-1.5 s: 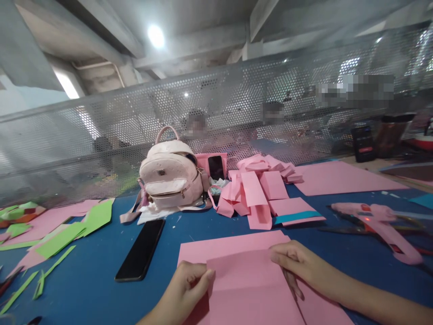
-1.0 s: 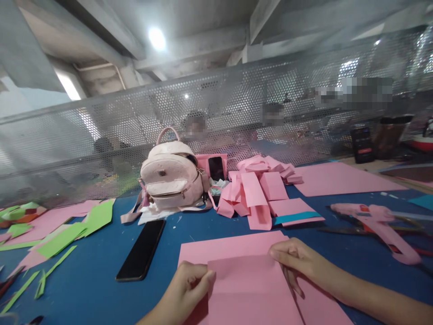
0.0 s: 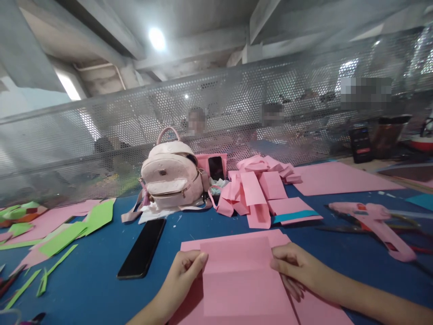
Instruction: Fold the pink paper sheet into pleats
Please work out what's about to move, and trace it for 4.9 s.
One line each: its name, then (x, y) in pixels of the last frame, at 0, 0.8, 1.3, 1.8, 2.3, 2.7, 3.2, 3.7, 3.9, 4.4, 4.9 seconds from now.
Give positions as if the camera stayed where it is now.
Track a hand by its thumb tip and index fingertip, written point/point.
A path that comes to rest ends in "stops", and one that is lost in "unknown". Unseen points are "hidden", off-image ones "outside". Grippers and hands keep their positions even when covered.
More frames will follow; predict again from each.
creased pink paper sheet: (242, 283) (242, 285) (252, 290) (253, 297) (252, 301) (252, 299) (251, 297) (246, 289) (242, 287) (241, 283) (240, 278)
left hand: (208, 251)/(192, 273) (205, 255)/(199, 283) (224, 276)/(202, 298) (225, 278)/(214, 308) (225, 281)/(209, 306) (226, 280)/(214, 301) (222, 272)/(216, 302) (215, 260)/(208, 288) (211, 257)/(207, 285) (209, 255)/(205, 280) (205, 248)/(196, 274)
right hand: (264, 264)/(284, 279) (266, 268)/(286, 282) (272, 257)/(294, 282) (269, 253)/(286, 275) (271, 254)/(288, 277) (272, 254)/(290, 278) (273, 275)/(298, 290) (273, 286)/(306, 295) (272, 282)/(304, 293) (274, 278)/(301, 290) (274, 274)/(297, 290)

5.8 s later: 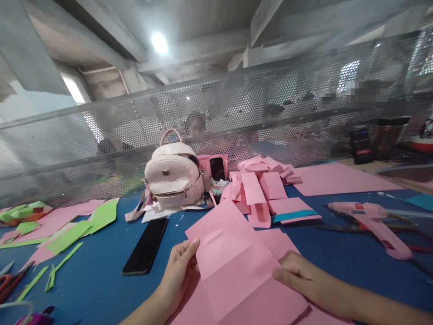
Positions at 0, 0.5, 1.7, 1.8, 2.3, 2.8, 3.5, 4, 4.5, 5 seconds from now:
creased pink paper sheet: (238, 268) (236, 264) (233, 259) (237, 264) (242, 272) (244, 281) (251, 290) (253, 293) stops
left hand: (201, 239)/(198, 257) (199, 237)/(198, 252) (195, 236)/(197, 248) (198, 237)/(200, 251) (207, 245)/(194, 268) (211, 253)/(197, 277) (219, 269)/(198, 291) (220, 275)/(206, 299) (222, 273)/(203, 295) (223, 273)/(205, 295)
right hand: (273, 268)/(296, 284) (276, 273)/(296, 319) (279, 263)/(293, 312) (279, 264)/(302, 297) (276, 267)/(297, 284) (272, 265)/(297, 290) (273, 272)/(295, 279) (275, 266)/(293, 279) (275, 262)/(290, 276) (275, 258)/(296, 274)

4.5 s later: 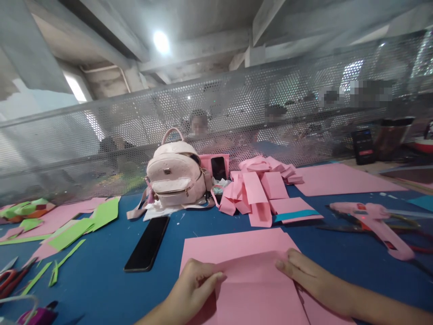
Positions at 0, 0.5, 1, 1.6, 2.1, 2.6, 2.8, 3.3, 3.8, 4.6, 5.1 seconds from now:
creased pink paper sheet: (256, 291) (256, 291) (256, 292) (255, 291) (255, 290) (255, 291) (254, 291) (251, 283) (250, 282) (240, 272) (226, 255)
left hand: (224, 271)/(205, 292) (225, 271)/(207, 292) (225, 271)/(209, 296) (225, 270)/(210, 297) (226, 271)/(205, 293) (226, 270)/(205, 292) (225, 266)/(207, 291) (222, 265)/(215, 287) (223, 267)/(210, 289) (202, 238)/(194, 263) (191, 233)/(182, 251)
right hand: (277, 260)/(292, 275) (277, 256)/(298, 273) (277, 251)/(295, 269) (277, 251)/(297, 272) unknown

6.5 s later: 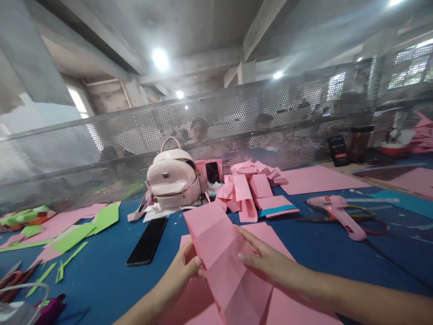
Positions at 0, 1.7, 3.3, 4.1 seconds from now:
creased pink paper sheet: (225, 265) (249, 241) (244, 256) (244, 277)
left hand: (202, 256)/(213, 237) (208, 241)/(217, 261) (176, 237)/(207, 230) (203, 257)/(211, 252)
right hand: (240, 252)/(230, 224) (259, 209)/(243, 231) (271, 239)/(257, 231) (243, 245)/(239, 252)

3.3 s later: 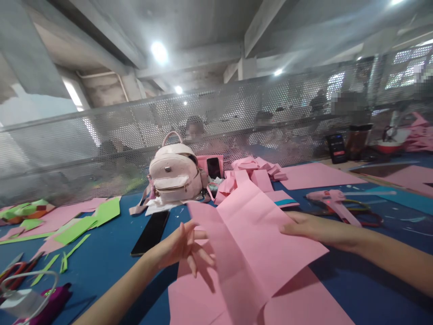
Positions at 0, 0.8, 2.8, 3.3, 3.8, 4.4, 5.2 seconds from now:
creased pink paper sheet: (250, 244) (250, 263) (238, 240) (236, 247) (234, 254) (230, 239) (230, 240)
left hand: (185, 225)/(213, 220) (211, 244)/(217, 241) (228, 267)/(233, 262) unknown
right hand: (276, 228)/(261, 221) (250, 234)/(244, 241) (258, 264)/(240, 248) unknown

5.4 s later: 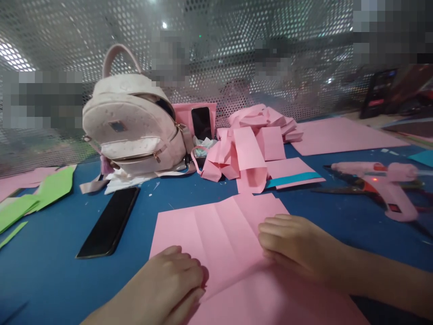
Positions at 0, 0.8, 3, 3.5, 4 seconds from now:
creased pink paper sheet: (223, 246) (218, 252) (216, 248) (215, 255) (214, 252)
left hand: (200, 281)/(200, 299) (189, 284)/(191, 295) unknown
right hand: (263, 248)/(279, 259) (242, 271)/(246, 288) (235, 256)/(236, 272) (238, 255)/(237, 272) (228, 257)/(233, 272)

